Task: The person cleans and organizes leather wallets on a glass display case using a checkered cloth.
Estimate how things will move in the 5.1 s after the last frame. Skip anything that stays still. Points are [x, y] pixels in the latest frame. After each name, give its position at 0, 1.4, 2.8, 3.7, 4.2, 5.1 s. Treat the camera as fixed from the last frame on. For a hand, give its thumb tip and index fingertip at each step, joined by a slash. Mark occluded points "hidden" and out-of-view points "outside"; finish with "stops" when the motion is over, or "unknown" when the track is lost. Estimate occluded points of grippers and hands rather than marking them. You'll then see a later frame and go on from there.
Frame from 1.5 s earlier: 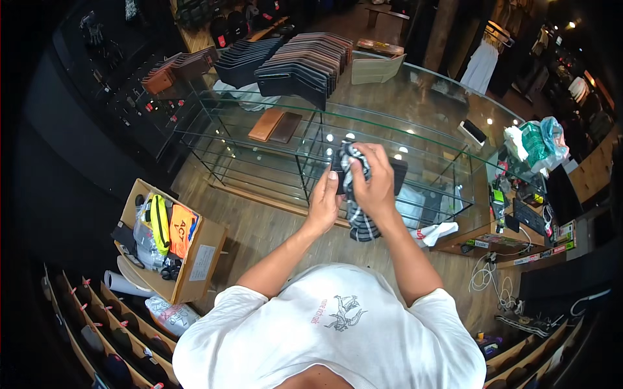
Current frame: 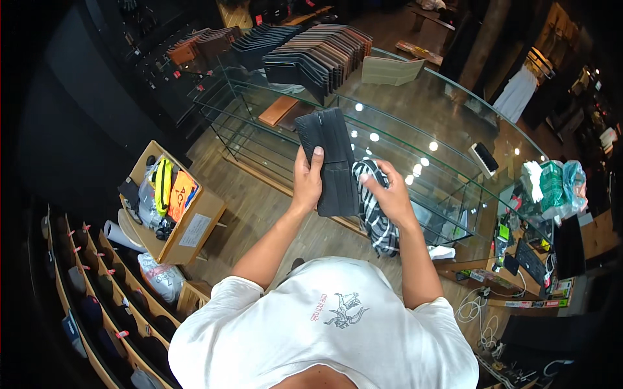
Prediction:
black and white checkered cloth: [375, 209] [346, 185] [389, 207] [458, 137] stops
black leather bifold wallet: [330, 163] [313, 181] [310, 152] [304, 156] [264, 153] [220, 99]
left hand: [317, 146]/[320, 136] [306, 160]/[309, 150] [297, 129]/[304, 126] [283, 167]/[291, 150] [257, 160]/[259, 137] [209, 100]/[216, 92]
right hand: [364, 176]/[368, 165] [347, 140]/[357, 147] [396, 160]/[405, 157] [309, 151]/[311, 150] [262, 167]/[271, 145] [230, 92]/[233, 70]

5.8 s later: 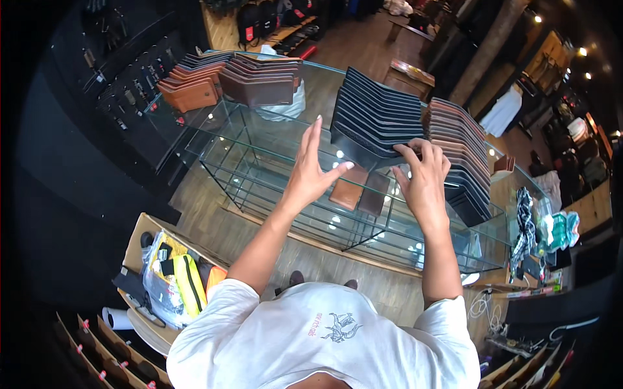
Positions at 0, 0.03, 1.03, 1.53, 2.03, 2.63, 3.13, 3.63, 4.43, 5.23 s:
black leather bifold wallet: [368, 160] [368, 160] hidden hidden [247, 215] stops
stack of black wallets: [375, 115] [375, 115] [375, 115] [375, 115] [375, 115] [375, 115] [377, 119] [361, 118] [291, 181] [249, 224]
left hand: [348, 165]/[319, 117] [350, 166]/[321, 117] [359, 142]/[360, 109] [359, 145]/[368, 123] [373, 201]/[385, 191] [368, 198]/[363, 175] [372, 160]/[352, 134] [354, 153]/[332, 127] [221, 194]/[240, 152] [240, 203]/[240, 191]
right hand: [401, 170]/[402, 148] [401, 171]/[403, 148] [371, 151]/[384, 125] [376, 141]/[383, 119] [444, 207]/[442, 199] [402, 107]/[403, 100] [361, 84]/[382, 91] [354, 85]/[372, 95] [332, 142]/[307, 157] [263, 225]/[255, 228]

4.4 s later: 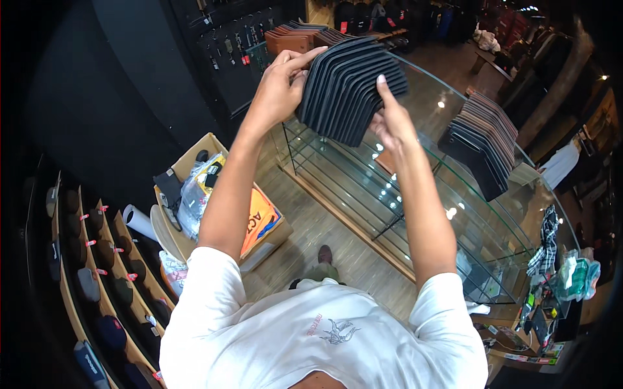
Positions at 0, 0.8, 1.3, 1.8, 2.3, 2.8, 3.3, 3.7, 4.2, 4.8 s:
stack of black wallets: [346, 89] [301, 157] [312, 170] [325, 156] [340, 145] [343, 134] [345, 134] [343, 133] [342, 131] [339, 120]
left hand: [300, 73]/[320, 49] [300, 132]/[303, 126] [316, 147]/[318, 145] [332, 133]/[334, 132] [346, 124]/[349, 121] [346, 114]/[346, 117] [346, 114]/[346, 117] [335, 123]/[340, 115] [333, 139]/[343, 130] [326, 130]/[334, 116]
right hand: [380, 76]/[362, 92] [312, 162]/[303, 165] [318, 176]/[311, 184] [325, 161]/[319, 165] [331, 146]/[327, 147] [337, 155]/[335, 155] [328, 163]/[335, 150] [364, 133]/[371, 133] [360, 120]/[358, 120] [359, 114]/[356, 116]

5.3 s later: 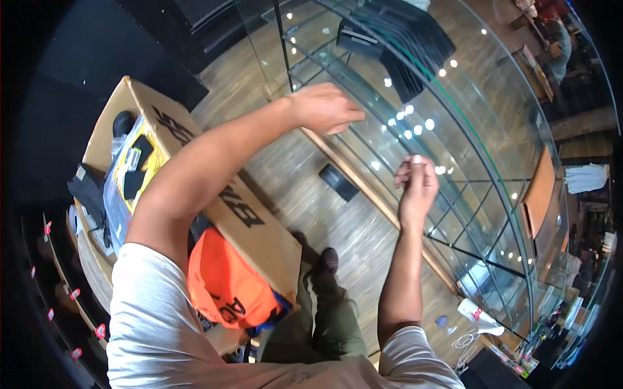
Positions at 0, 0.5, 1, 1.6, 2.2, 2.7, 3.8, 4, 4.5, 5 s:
black leather bifold wallet: [339, 183] [339, 183] [329, 184] [344, 189] [359, 97] [380, 72] hidden hidden hidden hidden
left hand: [343, 124]/[349, 118] [350, 174]/[345, 172] [317, 200]/[316, 196] [327, 196]/[308, 182] [315, 91]/[306, 72] [338, 62]/[331, 44] [331, 118]/[335, 92] [493, 65]/[456, 24] unknown
right hand: [418, 156]/[407, 156] [364, 208]/[364, 205] [340, 192]/[342, 197] [365, 204]/[368, 201] [390, 142]/[398, 138] [405, 108]/[418, 111] [426, 290]/[430, 270] [515, 341]/[529, 299] unknown

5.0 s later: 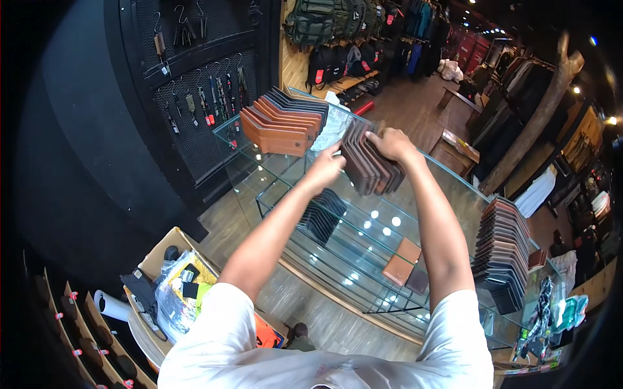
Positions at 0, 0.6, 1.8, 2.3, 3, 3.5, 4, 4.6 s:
stack of tan, brown and grey wallets: [284, 122] [284, 122] [245, 120] [221, 249] [335, 301] [350, 287] [364, 262] [368, 252]
left hand: [346, 159]/[347, 141] [290, 154]/[288, 149] [216, 125]/[204, 119] [189, 236]/[183, 214] [335, 281]/[338, 274] [354, 266]/[361, 261] [369, 249]/[377, 242] [354, 250]/[360, 238]
right hand: [364, 131]/[378, 138] [338, 109]/[351, 112] [245, 98]/[267, 108] [234, 239]/[224, 245] [334, 307]/[330, 304] [343, 292]/[342, 291] [351, 267]/[350, 265] [353, 289]/[362, 287]

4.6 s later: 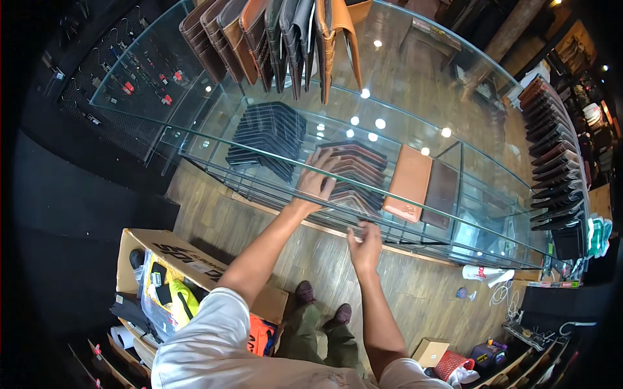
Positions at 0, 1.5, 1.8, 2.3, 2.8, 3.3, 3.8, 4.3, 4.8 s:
stack of tan, brown and grey wallets: [354, 177] [342, 179] [340, 183] [341, 192] [338, 215] [321, 271] [329, 279] [326, 239] [317, 214]
left hand: [334, 178]/[337, 158] [338, 206]/[327, 203] [340, 207]/[331, 196] [341, 209]/[319, 202] [342, 236]/[318, 227] [327, 294]/[306, 281] [328, 296]/[316, 289] [331, 256]/[318, 251] [320, 227]/[308, 223]
right hand: [348, 231]/[359, 225] [384, 165]/[385, 159] [366, 154]/[367, 151] [359, 160]/[362, 156] [353, 182]/[351, 176] [336, 239]/[330, 230] [341, 257]/[337, 252] [339, 219]/[338, 214] [330, 195]/[333, 187]

